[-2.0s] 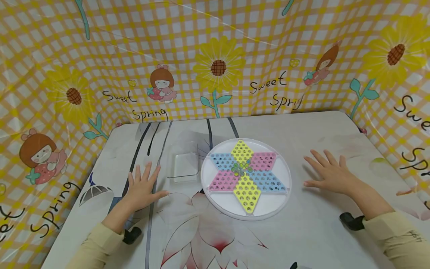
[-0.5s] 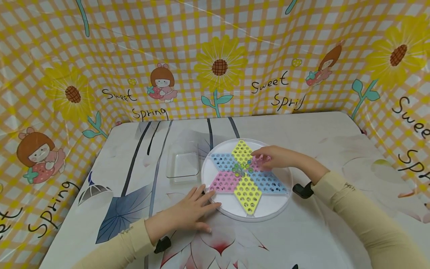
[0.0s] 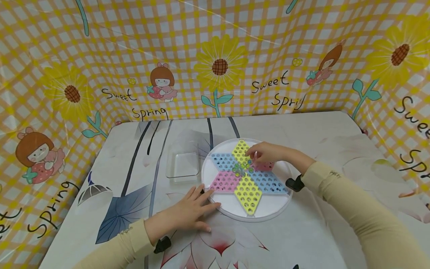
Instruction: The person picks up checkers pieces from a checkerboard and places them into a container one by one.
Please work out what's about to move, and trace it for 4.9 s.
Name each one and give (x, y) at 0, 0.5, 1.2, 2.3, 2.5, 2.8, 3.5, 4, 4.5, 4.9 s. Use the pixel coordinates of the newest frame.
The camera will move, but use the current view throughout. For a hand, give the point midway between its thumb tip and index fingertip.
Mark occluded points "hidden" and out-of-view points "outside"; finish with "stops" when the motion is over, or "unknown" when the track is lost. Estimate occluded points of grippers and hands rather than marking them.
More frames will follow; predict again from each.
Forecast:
green glass marble: hidden hidden hidden hidden (232, 165) (233, 166) (230, 165) (223, 158) (218, 149) (199, 145)
right hand: (260, 159) (259, 162) (270, 156) (291, 165) (292, 167) stops

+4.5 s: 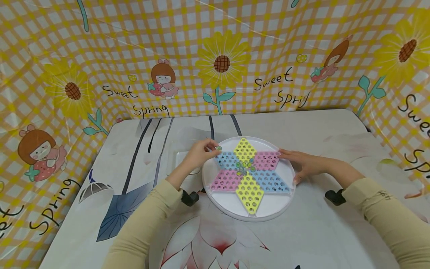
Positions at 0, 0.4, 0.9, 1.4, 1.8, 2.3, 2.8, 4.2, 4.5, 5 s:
green glass marble: (219, 148) (200, 144) (184, 147) (176, 152) (195, 157) stops
left hand: (231, 150) (214, 146) (196, 149) (190, 152) (194, 150) (214, 149) (234, 157) (250, 174) (250, 174) (247, 166)

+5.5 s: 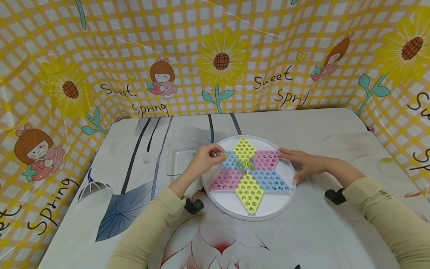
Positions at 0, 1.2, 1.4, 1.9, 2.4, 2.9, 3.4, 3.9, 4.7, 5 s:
yellow-green glass marble: (224, 154) (196, 145) (191, 145) (181, 147) (176, 150) (187, 158) stops
left hand: (236, 155) (208, 145) (204, 145) (194, 147) (189, 150) (190, 148) (208, 143) (228, 147) (247, 157) (249, 160)

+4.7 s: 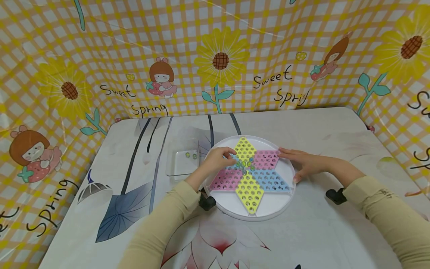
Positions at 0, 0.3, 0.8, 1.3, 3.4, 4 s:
green glass marble: hidden hidden (237, 164) (237, 163) (218, 150) (202, 146)
left hand: (247, 157) (249, 160) (250, 164) (250, 164) (231, 151) (216, 147)

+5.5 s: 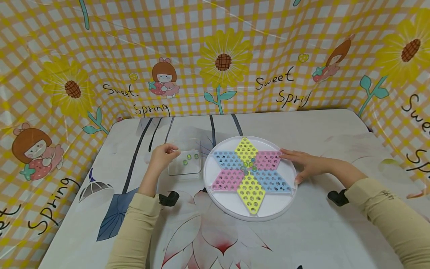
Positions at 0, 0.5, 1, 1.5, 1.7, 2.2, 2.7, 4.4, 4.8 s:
left hand: (191, 150) (194, 149) (213, 146) (240, 155) (248, 159) (253, 165) (254, 167) (254, 166) (253, 162)

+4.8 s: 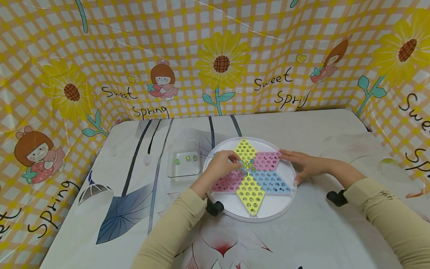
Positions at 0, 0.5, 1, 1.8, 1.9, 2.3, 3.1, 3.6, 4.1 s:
clear bluish glass marble: (241, 162) (237, 156) (227, 150) (211, 148) (209, 147) (200, 147) (186, 152) (185, 154) (195, 163)
left hand: (252, 163) (249, 156) (239, 151) (223, 149) (220, 149) (212, 148) (199, 152) (197, 153) (204, 151)

